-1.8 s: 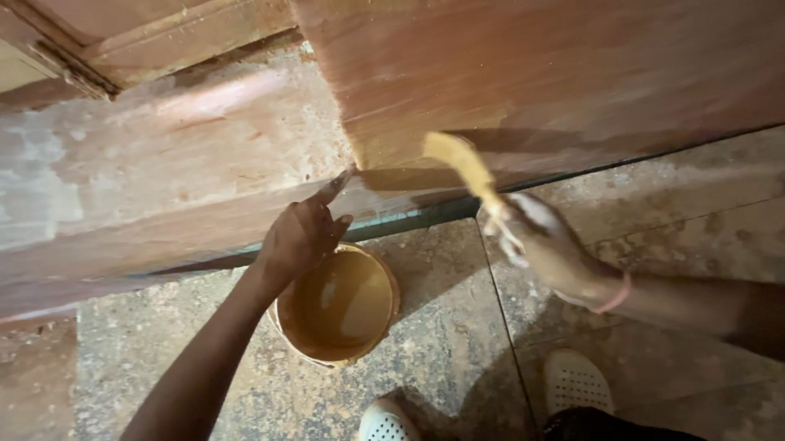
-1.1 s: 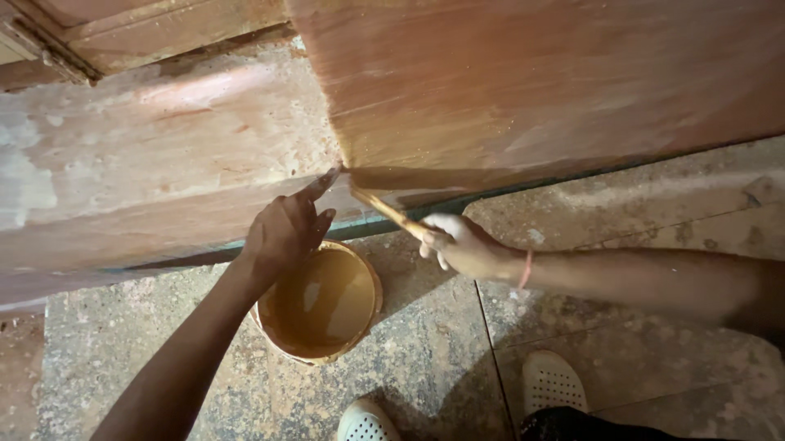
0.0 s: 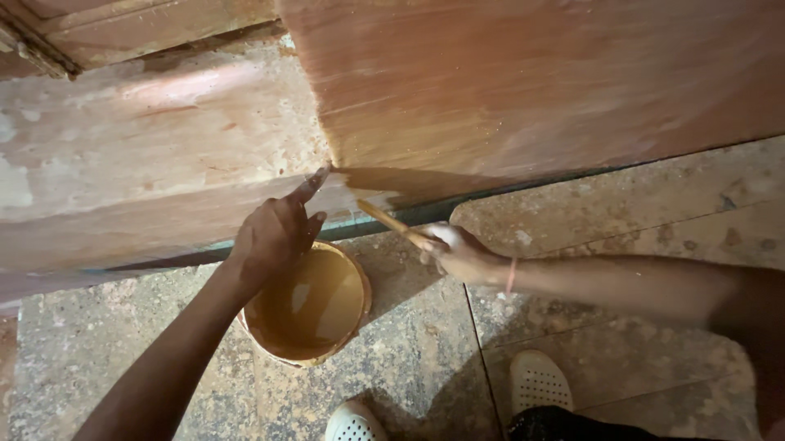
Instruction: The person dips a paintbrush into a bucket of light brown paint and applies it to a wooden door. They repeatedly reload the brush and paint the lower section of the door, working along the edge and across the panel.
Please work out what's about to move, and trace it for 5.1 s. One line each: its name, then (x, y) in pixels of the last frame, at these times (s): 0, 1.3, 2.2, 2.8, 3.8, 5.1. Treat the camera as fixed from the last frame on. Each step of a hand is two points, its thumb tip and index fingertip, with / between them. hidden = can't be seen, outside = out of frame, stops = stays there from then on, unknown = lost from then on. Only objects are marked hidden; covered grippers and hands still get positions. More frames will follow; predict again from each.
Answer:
wooden-handled paintbrush coated in light brown paint: (400, 228) (392, 178) (453, 167) (502, 227) hidden (381, 285)
left hand: (320, 218)/(315, 162) (313, 192)/(296, 152) (335, 210)/(292, 130) (328, 197)/(291, 126) (304, 200)/(277, 147) (304, 188)/(274, 143)
right hand: (431, 251)/(419, 241) (424, 200)/(407, 202) (483, 183)/(465, 192) (537, 253)/(517, 245) (355, 303)/(347, 297) (405, 283)/(414, 293)

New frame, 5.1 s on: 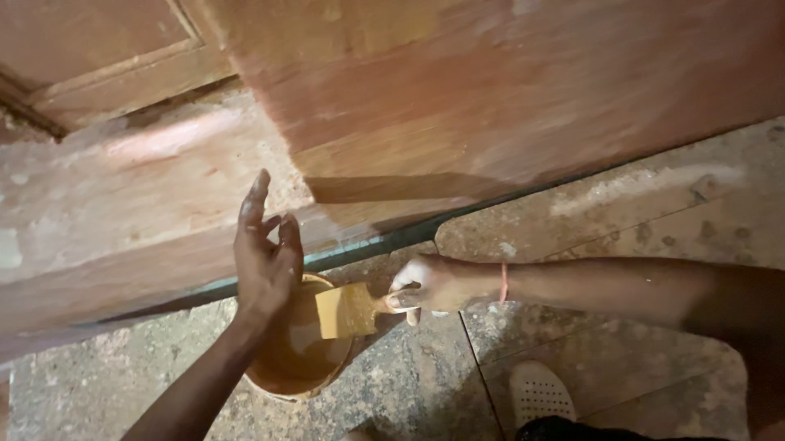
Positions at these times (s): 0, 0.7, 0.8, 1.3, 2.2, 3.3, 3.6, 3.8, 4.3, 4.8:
wooden-handled paintbrush coated in light brown paint: (368, 306) (365, 302) (378, 301) (511, 210) (511, 165) (507, 177) (458, 222) (464, 210) (588, 177) (459, 192)
left hand: (289, 217)/(259, 176) (294, 219)/(247, 173) (291, 220)/(246, 173) (337, 252)/(310, 205) (404, 251)/(376, 174) (413, 257)/(382, 170) (406, 259)/(376, 175) (401, 261)/(373, 176) (404, 258)/(374, 175) (396, 264)/(369, 177)
right hand: (391, 303)/(400, 313) (388, 297)/(401, 309) (409, 300)/(421, 306) (547, 225)/(520, 226) (541, 177)/(526, 192) (525, 190)/(510, 198) (487, 248)/(471, 243) (493, 226)/(482, 233) (594, 195)/(581, 196) (472, 214)/(465, 223)

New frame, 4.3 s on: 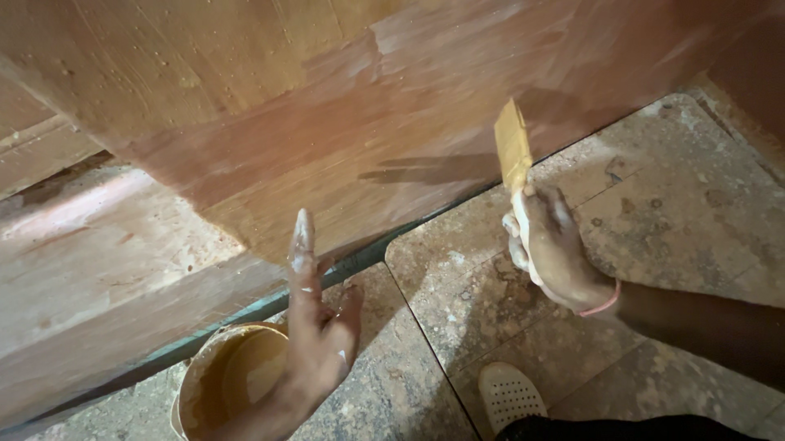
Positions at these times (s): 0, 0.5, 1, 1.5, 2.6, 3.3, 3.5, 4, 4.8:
wooden-handled paintbrush coated in light brown paint: (516, 180) (395, 215) (450, 191) (555, 136) (466, 199) (532, 135) (508, 149) (445, 196) (541, 151)
left hand: (348, 294)/(300, 216) (340, 303)/(294, 222) (338, 304)/(295, 223) (366, 282)/(325, 215) (355, 293)/(314, 223) (358, 288)/(322, 220) (356, 288)/(320, 220) (354, 288)/(313, 217) (342, 289)/(302, 216)
right hand: (525, 197)/(514, 198) (411, 236)/(407, 244) (482, 207)/(470, 215) (566, 152)/(559, 164) (500, 213)/(480, 218) (551, 140)/(537, 154) (527, 157)/(515, 171) (466, 209)/(452, 218) (547, 164)/(537, 170)

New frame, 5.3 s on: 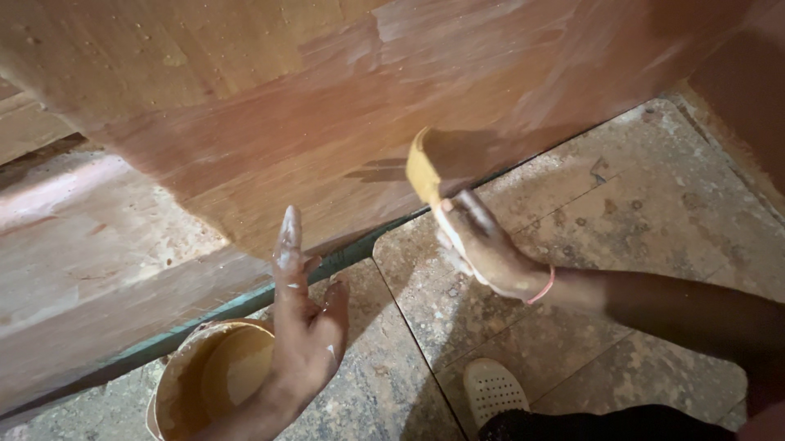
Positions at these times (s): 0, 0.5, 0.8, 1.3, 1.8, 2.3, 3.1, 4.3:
wooden-handled paintbrush coated in light brown paint: (430, 194) (467, 208) (518, 145) (537, 157) (411, 214) (558, 134) (608, 105) hidden
left hand: (327, 292)/(284, 215) (331, 288)/(288, 215) (340, 292)/(297, 213) (346, 285)/(303, 210) (342, 284)/(297, 207) (367, 276)/(328, 185) (377, 279)/(319, 192) (254, 300)/(210, 234)
right hand: (449, 209)/(438, 211) (485, 223)/(475, 232) (527, 158)/(520, 168) (542, 170)/(529, 180) (448, 228)/(434, 232) (567, 142)/(557, 153) (624, 108)/(603, 114) (286, 387)/(269, 376)

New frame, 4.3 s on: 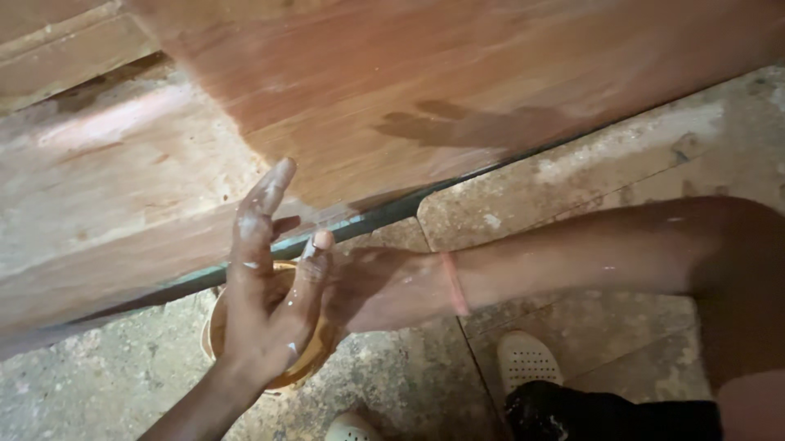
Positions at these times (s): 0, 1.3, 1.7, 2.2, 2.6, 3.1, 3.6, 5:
wooden-handled paintbrush coated in light brown paint: hidden (346, 291) (376, 292) (363, 301) (365, 295) (387, 298) (352, 303) (481, 174)
left hand: (321, 240)/(285, 170) (289, 223)/(235, 166) (296, 220)/(243, 159) (240, 192)/(193, 149) (228, 190)/(227, 160) (219, 197)/(230, 160) (225, 196)/(226, 160) (405, 258)/(391, 210)
right hand: (337, 331)/(321, 319) (390, 302)/(358, 279) (417, 301)/(388, 283) (399, 288)/(390, 282) (393, 291)/(387, 294) (423, 292)/(417, 283) (385, 300)/(378, 296) (508, 198)/(506, 191)

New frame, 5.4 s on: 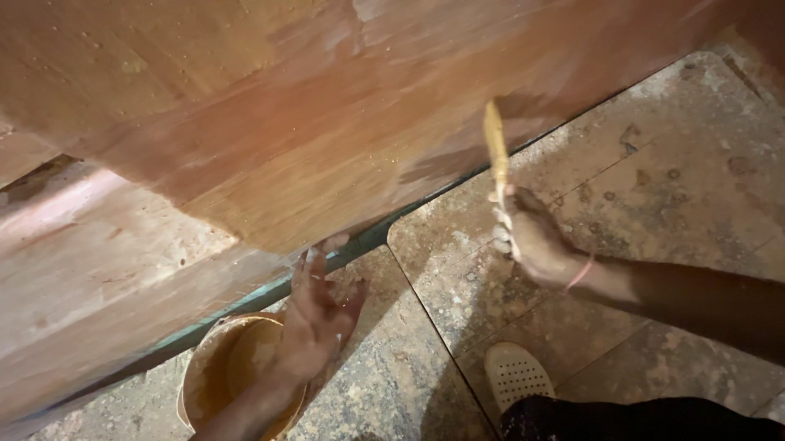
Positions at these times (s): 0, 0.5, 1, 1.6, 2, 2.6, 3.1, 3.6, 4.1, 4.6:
wooden-handled paintbrush coated in light brown paint: (499, 169) (412, 211) (516, 157) (583, 117) (506, 144) (548, 121) (552, 107) (532, 114) (453, 167) (450, 171)
left hand: (361, 290)/(339, 245) (334, 310)/(322, 247) (413, 275)/(376, 230) (385, 231)/(360, 224) (395, 224)/(369, 220) (397, 232)/(378, 215) (395, 237)/(376, 226) (364, 247)/(338, 242) (356, 251)/(331, 242) (348, 254)/(320, 243)
right hand: (504, 196)/(488, 202) (443, 234)/(435, 248) (530, 180)/(517, 192) (570, 154)/(554, 148) (537, 186)/(520, 178) (583, 163)/(572, 147) (562, 149)/(559, 151) (557, 168)/(555, 163) (474, 211)/(478, 210) (474, 210)/(480, 201)

